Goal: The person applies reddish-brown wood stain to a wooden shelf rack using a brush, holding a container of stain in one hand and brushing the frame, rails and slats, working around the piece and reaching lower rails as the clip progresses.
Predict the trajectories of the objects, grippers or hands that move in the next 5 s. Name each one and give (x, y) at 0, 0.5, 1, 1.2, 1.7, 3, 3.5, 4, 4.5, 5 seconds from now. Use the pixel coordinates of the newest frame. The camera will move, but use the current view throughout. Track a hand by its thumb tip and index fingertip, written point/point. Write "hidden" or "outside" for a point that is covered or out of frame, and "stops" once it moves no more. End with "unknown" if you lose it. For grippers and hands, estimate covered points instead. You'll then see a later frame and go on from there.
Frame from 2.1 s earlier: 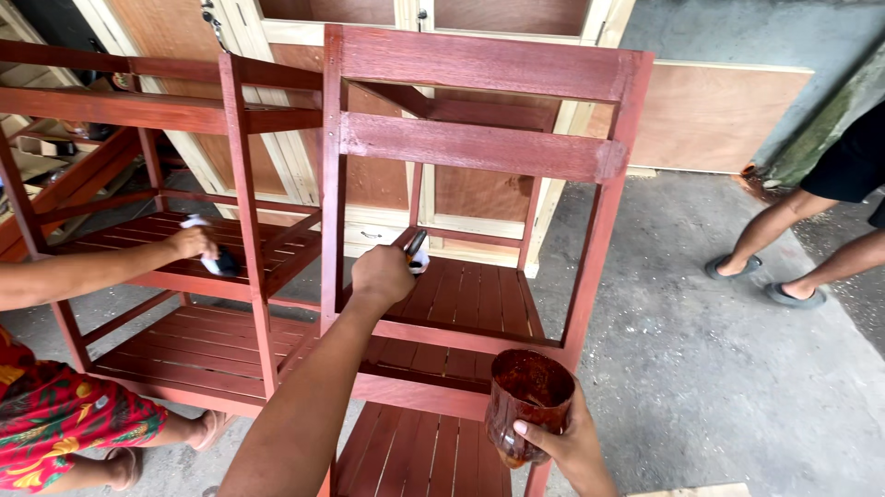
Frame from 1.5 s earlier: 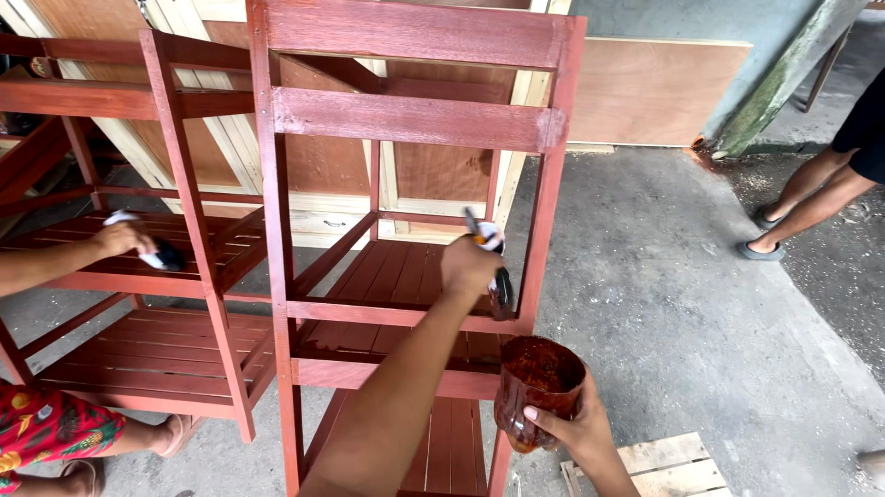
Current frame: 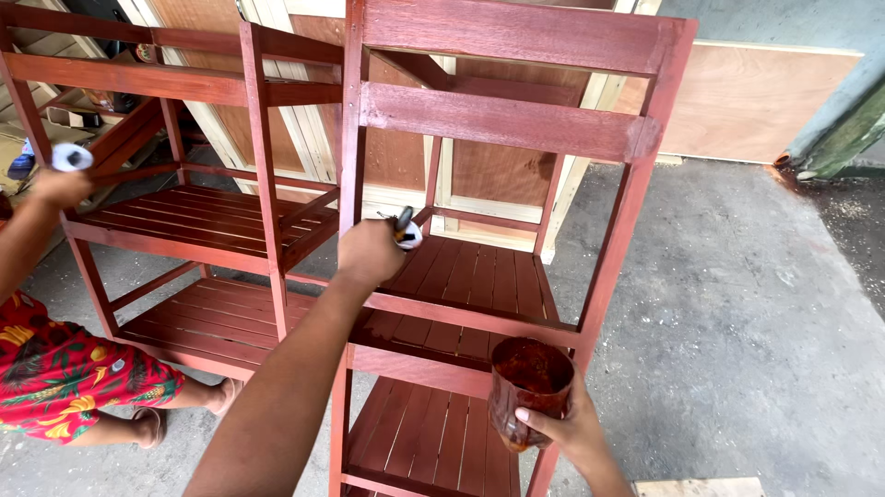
cloth-wrapped paint brush: (405, 232) (471, 260) (614, 375) (655, 431) (698, 440) (644, 180) (723, 14) (759, 71) (723, 234) (663, 359)
cut plastic bottle of stain: (530, 392) (583, 397) (607, 438) (625, 456) (658, 464) (697, 324) (720, 300) (769, 332) (776, 425) (739, 488)
left hand: (399, 246)/(393, 245) (456, 269)/(458, 264) (619, 405)/(608, 370) (658, 449)/(654, 416) (697, 452)/(692, 425) (663, 183)/(643, 167) (732, 30)/(707, 19) (763, 90)/(748, 73) (724, 247)/(715, 241) (670, 372)/(653, 375)
right hand: (520, 411)/(544, 354) (575, 416)/(599, 365) (591, 459)/(628, 394) (601, 476)/(643, 408) (631, 489)/(668, 427) (685, 342)/(725, 287) (706, 315)/(758, 270) (761, 349)/(794, 297) (776, 453)/(790, 379) outside/(750, 438)

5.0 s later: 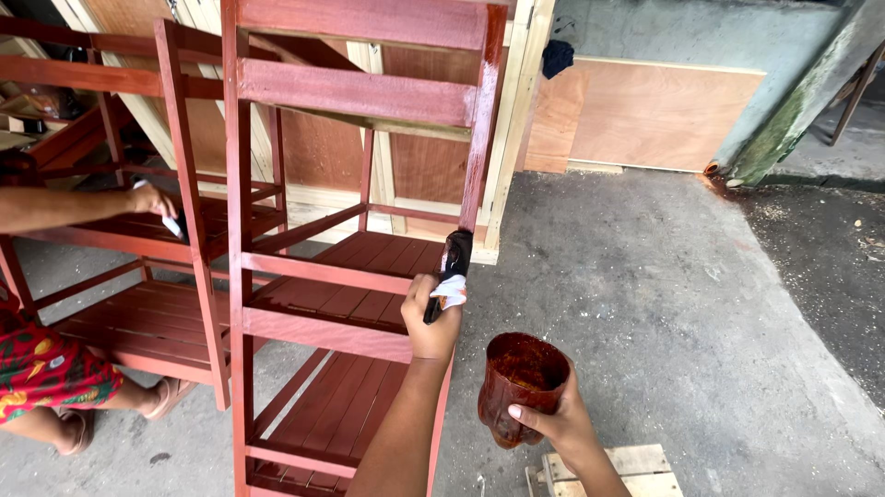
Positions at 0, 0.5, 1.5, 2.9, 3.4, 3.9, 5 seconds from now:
cloth-wrapped paint brush: (451, 276) (444, 345) (419, 466) outside outside outside outside
cut plastic bottle of stain: (523, 388) (503, 439) outside outside outside outside outside
left hand: (457, 287)/(443, 289) (448, 361)/(439, 351) (421, 473)/(413, 471) outside outside outside outside
right hand: (511, 406)/(543, 352) (493, 457)/(524, 405) outside/(502, 467) outside outside outside outside

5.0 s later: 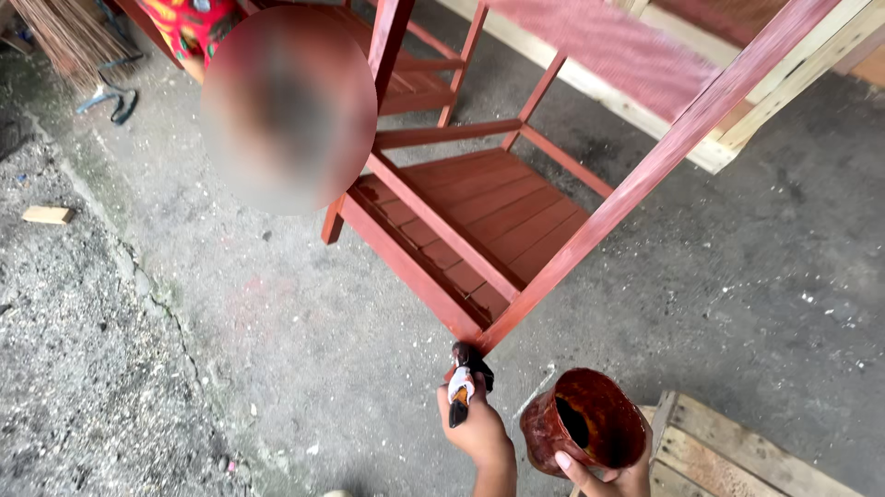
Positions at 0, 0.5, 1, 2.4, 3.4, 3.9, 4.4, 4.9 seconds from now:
cloth-wrapped paint brush: (465, 380) (531, 330) (654, 206) (447, 407) (464, 366) (663, 136) outside outside
cut plastic bottle of stain: (584, 424) (684, 406) (808, 372) (620, 421) (680, 382) outside outside outside
left hand: (477, 377)/(467, 374) (546, 328)/(538, 339) (681, 199)/(665, 197) (445, 395)/(436, 411) (474, 355)/(457, 366) (684, 137)/(650, 135) outside outside
right hand: (566, 449)/(615, 398) (659, 435)/(707, 369) (769, 399)/outside (603, 452)/(661, 396) (657, 412)/(725, 349) (866, 234)/outside outside outside

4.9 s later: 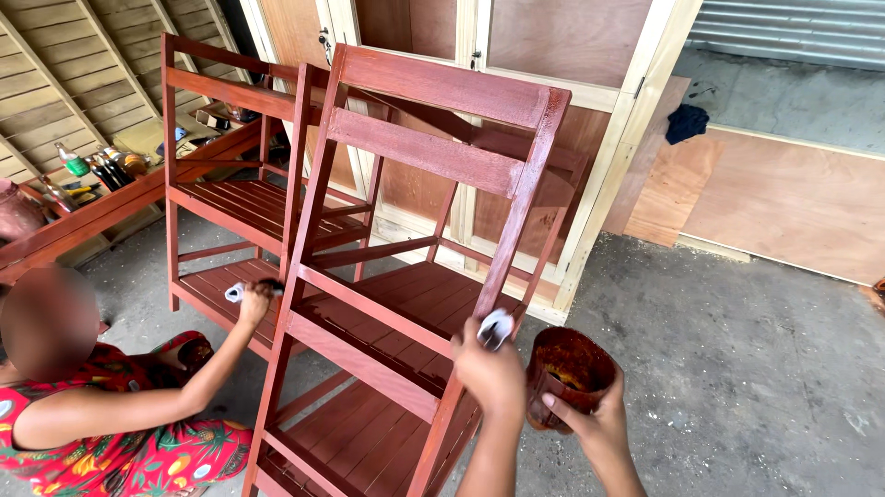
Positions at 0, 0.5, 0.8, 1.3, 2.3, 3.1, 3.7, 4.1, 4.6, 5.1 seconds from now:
cloth-wrapped paint brush: (496, 329) (522, 129) (528, 85) (516, 156) (451, 275) (474, 300) (437, 397) (417, 445) (418, 427) (439, 423)
cut plastic bottle of stain: (567, 378) (599, 342) (608, 318) (582, 330) (553, 388) (551, 371) (517, 422) (508, 446) (492, 458) (520, 454)
left hand: (499, 338)/(476, 320) (542, 120)/(528, 116) (543, 69)/(531, 70) (524, 152)/(512, 162) (459, 272)/(446, 281) (479, 300)/(466, 319) (443, 400)/(430, 415) (422, 451)/(409, 462) (420, 451)/(417, 435) (446, 455)/(440, 428)
right hand: (548, 396)/(591, 353) (585, 358)/(626, 315) (592, 338)/(634, 293) (566, 347)/(605, 303) (533, 406)/(576, 356) (537, 391)/(579, 343) (500, 444)/(541, 393) (492, 467)/(533, 418) (476, 479)/(519, 431) (499, 474)/(545, 428)

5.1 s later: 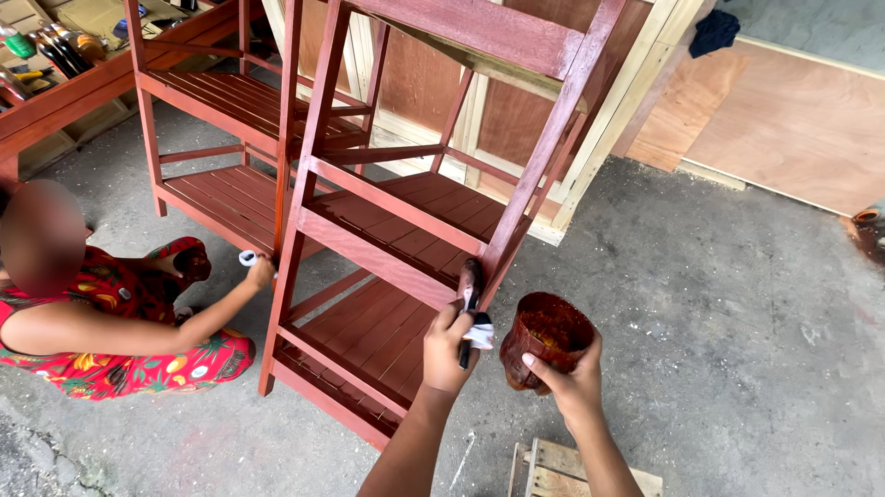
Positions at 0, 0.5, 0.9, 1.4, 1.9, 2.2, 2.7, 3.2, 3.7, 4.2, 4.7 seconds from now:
cloth-wrapped paint brush: (472, 312) (488, 250) (453, 370) (374, 353) (442, 346) (426, 337) (432, 260) (453, 236) (429, 328) (375, 382) (312, 481)
cut plastic bottle of stain: (546, 341) (547, 335) (550, 343) (504, 346) (441, 354) (429, 352) (436, 293) (448, 271) (406, 362) (351, 422) outside
reddish-brown wooden shelf rack: (409, 224) (409, 224) (409, 224) (409, 224) (409, 224) (409, 224) (409, 224) (413, 212) (408, 234) (382, 267) (350, 317)
left hand: (478, 341)/(474, 316) (495, 269)/(482, 264) (464, 377)/(452, 370) (386, 355)/(368, 354) (423, 351)/(448, 327) (414, 339)/(412, 311) (349, 212)/(368, 228) (349, 179)/(389, 203) (330, 222)/(380, 250) (291, 305)/(349, 309) (256, 354)/(313, 369)
right hand: (527, 357)/(570, 320) (533, 350)/(574, 311) (535, 358)/(572, 320) (489, 368)/(527, 322) (422, 378)/(459, 304) (407, 374)/(451, 301) (420, 315)/(462, 261) (429, 293)/(476, 245) (381, 376)/(446, 347) (320, 436)/(395, 404) outside

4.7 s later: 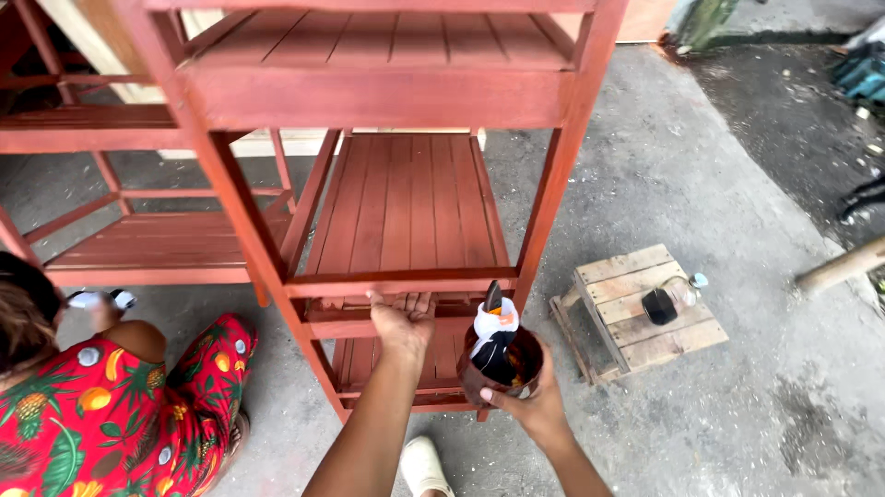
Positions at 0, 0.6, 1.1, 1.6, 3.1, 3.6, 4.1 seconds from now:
cloth-wrapped paint brush: (494, 330) (474, 423) (460, 447) outside outside outside outside
cut plastic bottle of stain: (499, 367) (480, 459) (468, 492) outside outside outside outside
reddish-brown wooden shelf rack: (408, 228) (391, 312) (382, 325) stops
left hand: (363, 282)/(409, 281) (361, 398)/(399, 387) (391, 407)/(424, 414) outside/(436, 478) outside outside outside
right hand: (485, 394)/(523, 332) (463, 491)/(504, 420) outside/(491, 447) outside/(473, 468) outside/(462, 491) outside outside

